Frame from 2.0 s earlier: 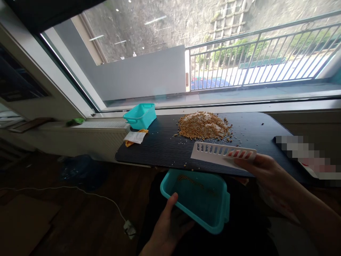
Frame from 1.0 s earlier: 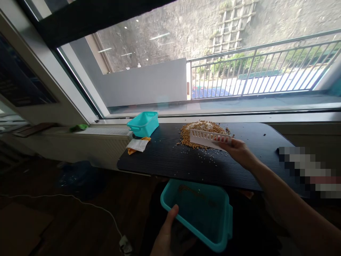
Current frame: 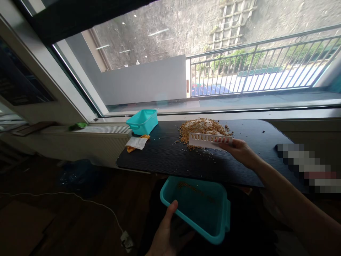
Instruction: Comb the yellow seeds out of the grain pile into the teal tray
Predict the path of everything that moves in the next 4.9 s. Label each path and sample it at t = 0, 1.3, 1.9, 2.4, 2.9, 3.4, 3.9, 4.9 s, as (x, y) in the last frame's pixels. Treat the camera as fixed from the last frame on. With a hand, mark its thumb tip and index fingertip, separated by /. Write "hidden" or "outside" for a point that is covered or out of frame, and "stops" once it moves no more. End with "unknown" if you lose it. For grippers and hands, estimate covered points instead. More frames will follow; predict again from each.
white slotted plastic comb: (210, 142) (210, 157) (202, 165) (218, 155) (216, 144) (214, 146) (210, 153) (211, 142)
right hand: (218, 144)/(216, 142) (219, 159)/(216, 158) (214, 168)/(208, 165) (226, 158)/(224, 155) (223, 147)/(222, 147) (222, 150)/(221, 149) (219, 155)/(218, 156) (219, 145)/(218, 144)

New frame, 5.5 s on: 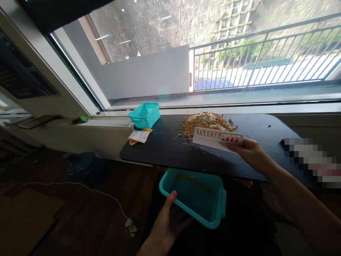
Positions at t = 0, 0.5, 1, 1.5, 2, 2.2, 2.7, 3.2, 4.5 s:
teal plastic tray: (192, 196) (193, 196) (193, 196) (193, 196) (194, 196) (192, 196) (185, 193) (158, 183) (186, 192)
white slotted plastic comb: (216, 139) (218, 159) (216, 146) (215, 134) (216, 141) (211, 146) (210, 154) (175, 146) (195, 128)
left hand: (174, 190)/(182, 192) (174, 189)/(182, 192) (174, 190)/(182, 192) (174, 190)/(182, 192) (175, 190)/(183, 193) (172, 190)/(180, 192) (167, 188)/(175, 191) (143, 178)/(153, 184) (165, 185)/(176, 190)
right hand: (226, 143)/(226, 144) (228, 161)/(224, 159) unknown

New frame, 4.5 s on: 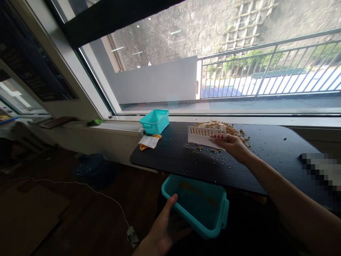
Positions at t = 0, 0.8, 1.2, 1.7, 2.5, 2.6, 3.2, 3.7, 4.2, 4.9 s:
teal plastic tray: (195, 203) (189, 201) (194, 205) (197, 206) (198, 206) (198, 206) (195, 203) (198, 205) (211, 214) (213, 215)
white slotted plastic comb: (206, 137) (219, 154) (224, 141) (222, 142) (214, 144) (207, 144) (206, 155) (224, 169) (255, 154) (243, 151)
left hand: (174, 193)/(184, 200) (169, 194)/(178, 201) (174, 196)/(183, 202) (178, 196)/(186, 202) (178, 197)/(187, 202) (178, 196)/(186, 202) (175, 194)/(184, 200) (178, 196)/(186, 202) (189, 201)/(198, 208) (190, 201)/(199, 208)
right hand: (212, 139)/(210, 138) (230, 156)/(225, 154) (233, 145)/(232, 143) (231, 144)/(228, 142) (223, 147)/(221, 145) (216, 147)/(213, 145) (214, 157)/(210, 155) (236, 174)/(230, 171) (266, 163)/(262, 159) (254, 156)/(251, 154)

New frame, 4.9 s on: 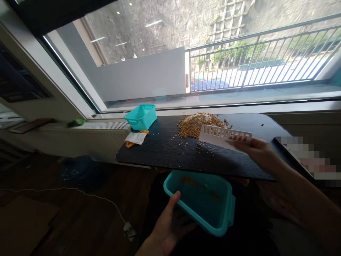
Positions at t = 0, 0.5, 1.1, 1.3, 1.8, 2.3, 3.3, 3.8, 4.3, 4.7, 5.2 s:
teal plastic tray: (199, 201) (199, 201) (199, 199) (199, 199) (197, 199) (195, 199) (201, 201) (209, 203) (209, 202) (207, 201) (202, 208)
white slotted plastic comb: (224, 139) (222, 142) (228, 142) (217, 142) (216, 151) (238, 136) (229, 138) (240, 148) (233, 159) (230, 166) (248, 185)
left hand: (177, 191)/(187, 196) (178, 189)/(187, 195) (178, 190)/(187, 194) (178, 189)/(187, 194) (176, 190)/(185, 195) (174, 190)/(184, 195) (179, 191)/(189, 196) (185, 192)/(196, 198) (186, 190)/(195, 197) (183, 190)/(193, 196) (179, 199)/(189, 203)
right hand: (233, 142)/(232, 141) (232, 146)/(230, 144) (235, 146)/(233, 145) (229, 145)/(228, 145) (227, 155)/(225, 155) (245, 143)/(243, 140) (239, 141)/(237, 139) (250, 154)/(245, 151) (243, 165)/(234, 162) (244, 172)/(237, 168) (278, 204)/(253, 185)

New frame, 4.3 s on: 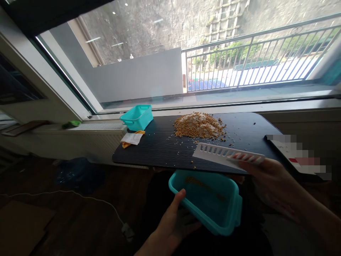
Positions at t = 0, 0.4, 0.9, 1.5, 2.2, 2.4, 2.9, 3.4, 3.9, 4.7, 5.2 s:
teal plastic tray: (205, 200) (203, 199) (198, 206) (200, 208) (200, 208) (200, 208) (198, 204) (198, 199) (199, 199) (200, 201) (199, 203)
white slotted plastic comb: (227, 157) (224, 164) (240, 181) (240, 170) (252, 165) (251, 148) (234, 138) (222, 130) (224, 131) (225, 133) (219, 135)
left hand: (182, 188)/(192, 195) (180, 189)/(190, 194) (175, 197)/(186, 201) (178, 197)/(187, 200) (178, 196)/(188, 199) (178, 195)/(187, 198) (177, 195)/(184, 196) (174, 192)/(181, 193) (178, 190)/(182, 189) (174, 191)/(186, 200) (176, 192)/(186, 198)
right hand: (236, 163)/(228, 159) (237, 169)/(231, 166) (268, 199)/(245, 181) (285, 195)/(277, 174) (256, 186)/(250, 186) (261, 173)/(255, 173) unknown

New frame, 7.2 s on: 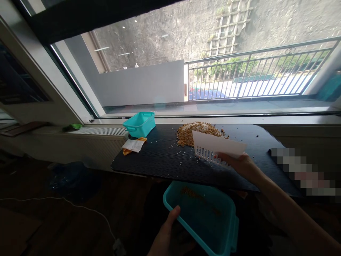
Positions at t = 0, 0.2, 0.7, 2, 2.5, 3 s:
white slotted plastic comb: (217, 148) (220, 149) (217, 157) (226, 139) (222, 140) (225, 143)
right hand: (219, 154)/(220, 151) (221, 155)/(222, 152) (218, 161)/(218, 157) (228, 145)/(229, 142) (226, 146)/(226, 141) (226, 147)/(226, 143)

